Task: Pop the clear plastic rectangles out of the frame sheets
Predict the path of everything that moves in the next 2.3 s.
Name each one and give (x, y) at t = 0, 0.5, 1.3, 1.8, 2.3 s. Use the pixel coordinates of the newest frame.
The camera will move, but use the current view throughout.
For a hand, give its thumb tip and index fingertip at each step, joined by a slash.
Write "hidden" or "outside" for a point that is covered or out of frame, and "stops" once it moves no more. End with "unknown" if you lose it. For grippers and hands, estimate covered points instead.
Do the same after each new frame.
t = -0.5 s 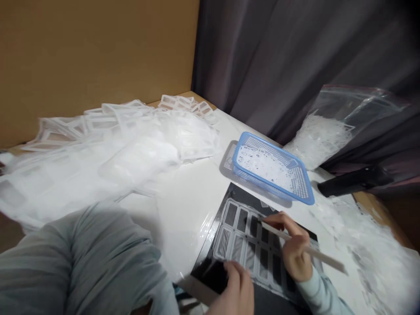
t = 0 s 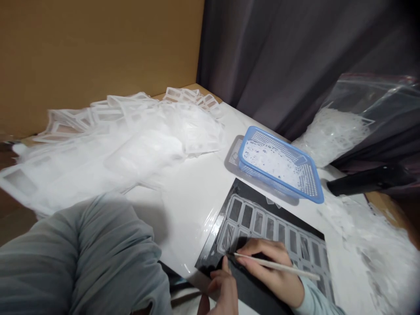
translucent plastic frame sheet: (273, 244) (274, 243) (272, 246) (274, 236) (274, 236)
slim craft knife: (274, 265) (275, 276) (259, 291) (273, 275) (273, 280)
left hand: (209, 290)/(219, 269) (196, 294)/(201, 275) (209, 290)/(220, 274) unknown
right hand: (240, 260)/(239, 260) (240, 263)/(235, 264) (242, 271)/(231, 257) (242, 251)/(238, 250) (242, 250)/(235, 249)

